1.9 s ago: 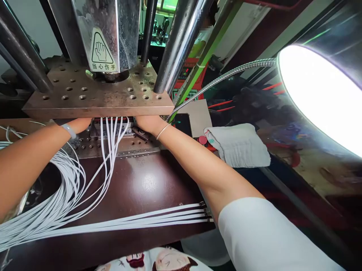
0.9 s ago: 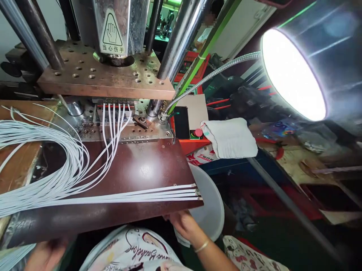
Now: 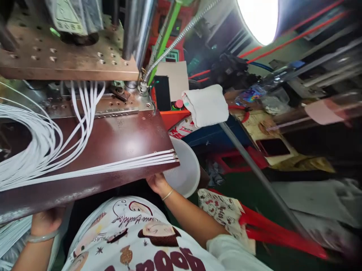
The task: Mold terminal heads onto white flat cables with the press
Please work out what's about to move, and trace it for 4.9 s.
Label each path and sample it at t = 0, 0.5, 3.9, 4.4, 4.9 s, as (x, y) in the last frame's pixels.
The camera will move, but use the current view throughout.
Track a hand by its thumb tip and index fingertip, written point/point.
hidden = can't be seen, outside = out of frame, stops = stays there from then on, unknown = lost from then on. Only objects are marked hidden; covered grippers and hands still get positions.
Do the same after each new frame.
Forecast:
small bunch of white flat cables: (136, 162) (123, 165) (123, 127) (123, 127) (112, 128)
large bundle of white flat cables: hidden hidden outside (58, 165) (91, 161)
left hand: (79, 199)/(89, 180) (76, 229)/(89, 214) unknown
right hand: (154, 167)/(141, 171) (160, 156)/(154, 147) (154, 182)/(153, 183) (136, 143)/(132, 142) (135, 115)/(132, 112)

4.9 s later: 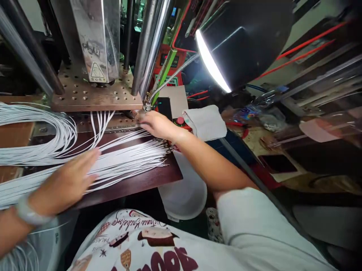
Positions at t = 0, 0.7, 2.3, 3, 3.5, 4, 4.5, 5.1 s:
small bunch of white flat cables: (122, 140) (139, 142) (139, 130) (115, 143) (101, 134) (121, 152) (128, 163) (130, 159)
large bundle of white flat cables: (102, 169) (107, 168) (109, 171) stops
slotted metal fixture bar: (124, 128) (124, 128) (124, 128) (124, 128) (124, 128) (126, 146) (127, 146) (129, 147)
left hand: (105, 175)/(105, 152) (134, 172)/(124, 147) (147, 138)/(132, 142) (131, 128)/(131, 132) (122, 122)/(122, 124) (121, 134)/(128, 139) (126, 143)/(130, 149) (126, 143)/(131, 146)
right hand: (143, 130)/(140, 127) (132, 184)/(137, 155) (146, 173)/(145, 157) (121, 127)/(114, 122) (128, 140)/(126, 131) (137, 138)/(134, 142) (133, 144)/(131, 150) (142, 138)/(138, 140)

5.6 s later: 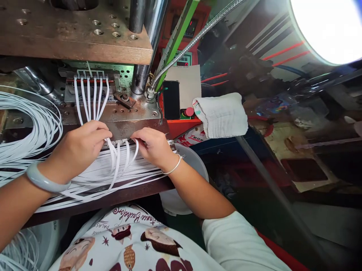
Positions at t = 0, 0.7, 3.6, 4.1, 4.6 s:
small bunch of white flat cables: (91, 104) (91, 104) (91, 104) (104, 140) hidden
small bunch of white flat cables: (120, 162) (116, 163) (114, 158) stops
slotted metal fixture bar: (91, 76) (91, 76) (86, 72) (95, 108) (83, 125)
slotted metal fixture bar: (120, 143) (120, 142) (116, 135) stops
left hand: (100, 136)/(110, 138) (109, 146)/(118, 149) (60, 88)/(60, 73) (84, 115)/(76, 112) (80, 122)/(99, 133)
right hand: (136, 138)/(129, 142) (134, 141)/(130, 144) (121, 86)/(118, 84) (110, 101)/(115, 109) unknown

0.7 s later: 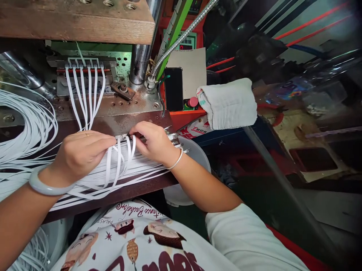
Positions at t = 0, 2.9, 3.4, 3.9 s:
small bunch of white flat cables: (86, 102) (86, 102) (102, 137) hidden
slotted metal fixture bar: (84, 66) (77, 61) (91, 102) (69, 123)
slotted metal fixture bar: (120, 139) (116, 131) stops
left hand: (108, 144)/(118, 146) (51, 82)/(49, 65) (80, 111)/(71, 108) (71, 119)/(95, 131)
right hand: (135, 137)/(130, 140) (118, 77)/(115, 75) (107, 95)/(113, 102) unknown

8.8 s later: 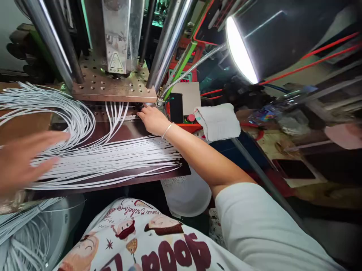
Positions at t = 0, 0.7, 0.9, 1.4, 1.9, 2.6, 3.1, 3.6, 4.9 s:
small bunch of white flat cables: hidden hidden hidden (139, 135) (130, 134) (110, 125) (124, 144) (137, 163) (139, 160)
slotted metal fixture bar: (124, 119) (151, 118) (151, 118) (151, 118) (151, 118) (151, 118) (143, 139) (145, 137) (140, 138)
left hand: (62, 160)/(71, 138) (128, 139)/(125, 142) (132, 145)/(127, 139) (152, 137)/(139, 141) (144, 122)/(145, 118) (138, 115)/(137, 118) (136, 130)/(137, 135) (140, 138)/(142, 143) (126, 134)/(129, 138)
right hand: (143, 118)/(140, 119) (184, 140)/(182, 138) (186, 139)/(183, 138) (187, 141)/(184, 139) (155, 124)/(149, 126) (142, 135)/(140, 126) (151, 132)/(147, 136) (148, 137)/(145, 144) (151, 136)/(148, 140)

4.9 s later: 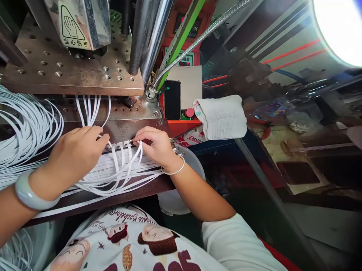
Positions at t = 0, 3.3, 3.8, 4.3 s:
small bunch of white flat cables: (90, 111) (90, 111) (111, 134) (66, 138)
slotted metal fixture bar: hidden hidden (98, 105) (118, 111)

